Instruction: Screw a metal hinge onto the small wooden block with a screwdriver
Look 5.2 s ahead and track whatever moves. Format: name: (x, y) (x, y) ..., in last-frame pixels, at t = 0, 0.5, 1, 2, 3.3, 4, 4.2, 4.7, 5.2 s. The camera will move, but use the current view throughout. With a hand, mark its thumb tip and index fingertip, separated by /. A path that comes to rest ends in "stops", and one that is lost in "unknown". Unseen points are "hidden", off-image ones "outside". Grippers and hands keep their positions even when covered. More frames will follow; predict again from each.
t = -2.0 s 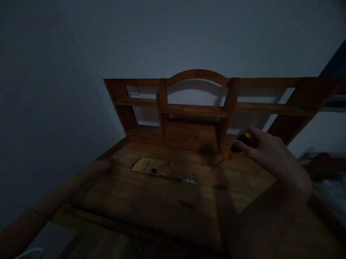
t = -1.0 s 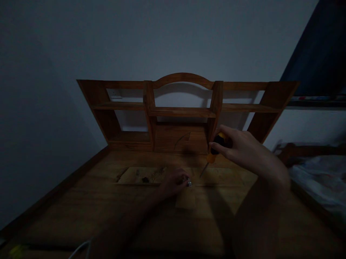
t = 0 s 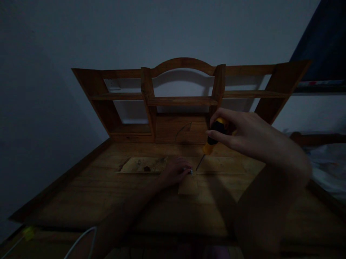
yellow and black screwdriver: (211, 141) (211, 142) (211, 142) (203, 144) (195, 143) (195, 142) (194, 143) stops
left hand: (190, 169)/(192, 170) (192, 172)/(194, 171) (201, 201)/(203, 197) (197, 189)/(203, 188) (198, 192)/(202, 189) (198, 192)/(204, 188) (198, 191)/(204, 187) (198, 192)/(201, 190) (198, 192)/(200, 189)
right hand: (211, 132)/(211, 128) (211, 133)/(211, 127) (209, 134)/(212, 130) (199, 137)/(202, 133) (190, 138)/(195, 134) (188, 134)/(196, 130) (186, 133)/(195, 131) (184, 135)/(190, 131) (185, 132)/(189, 133)

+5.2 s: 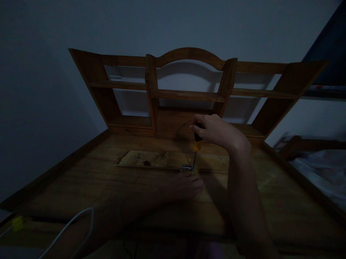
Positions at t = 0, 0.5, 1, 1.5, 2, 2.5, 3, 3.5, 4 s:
yellow and black screwdriver: (198, 140) (199, 140) (199, 139) (199, 141) (193, 138) (193, 138) (195, 138) (192, 138) (190, 138)
left hand: (199, 190)/(201, 187) (199, 190)/(203, 186) (199, 189)/(204, 185) (200, 191)/(206, 185) (200, 191)/(203, 188) (201, 190)/(202, 188) (201, 191)/(205, 186) (201, 192)/(205, 185) (202, 190)/(209, 182)
right hand: (191, 127)/(195, 129) (191, 122)/(197, 128) (191, 122)/(196, 128) (196, 124)/(197, 128) (190, 122)/(193, 128) (190, 125)/(189, 124) (192, 125)/(188, 119) (186, 124)/(183, 122) (186, 125)/(183, 116)

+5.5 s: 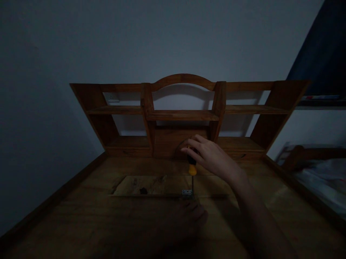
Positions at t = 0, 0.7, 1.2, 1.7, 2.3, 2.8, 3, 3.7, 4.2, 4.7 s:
right hand: (186, 150)/(184, 148) (190, 153)/(184, 143) (188, 155)/(184, 146) (187, 161)/(180, 150) (187, 161)/(184, 149) (187, 157)/(189, 153) (190, 158)/(185, 151) (194, 154)/(186, 150) (192, 154)/(187, 148) (193, 152)/(190, 146)

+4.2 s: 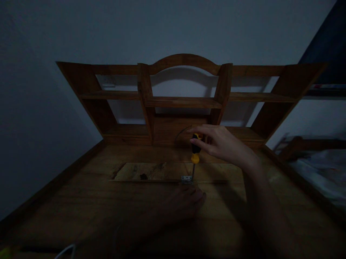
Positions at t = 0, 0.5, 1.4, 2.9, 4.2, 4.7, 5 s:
right hand: (194, 141)/(187, 135) (194, 139)/(191, 133) (192, 145)/(191, 138) (191, 145)/(193, 141) (195, 143)/(187, 142) (192, 143)/(185, 137) (191, 143)/(188, 136)

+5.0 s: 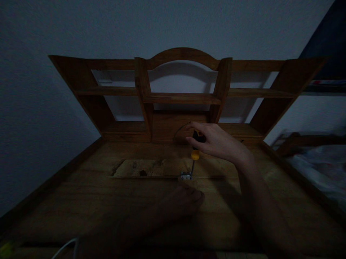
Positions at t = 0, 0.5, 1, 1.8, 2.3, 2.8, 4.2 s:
right hand: (190, 139)/(187, 132) (189, 137)/(186, 130) (188, 138)/(190, 132) (189, 137)/(189, 133) (189, 137)/(189, 135) (189, 137)/(191, 134) (197, 135)/(193, 133)

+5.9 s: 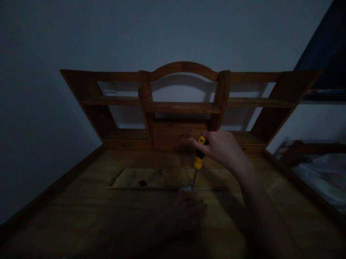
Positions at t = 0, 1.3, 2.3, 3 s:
left hand: (200, 216)/(208, 208) (176, 204)/(190, 194) (176, 198)/(186, 188) (178, 196)/(185, 187)
right hand: (192, 139)/(205, 145) (190, 140)/(202, 143) (194, 145)/(198, 142) (197, 149)/(195, 144)

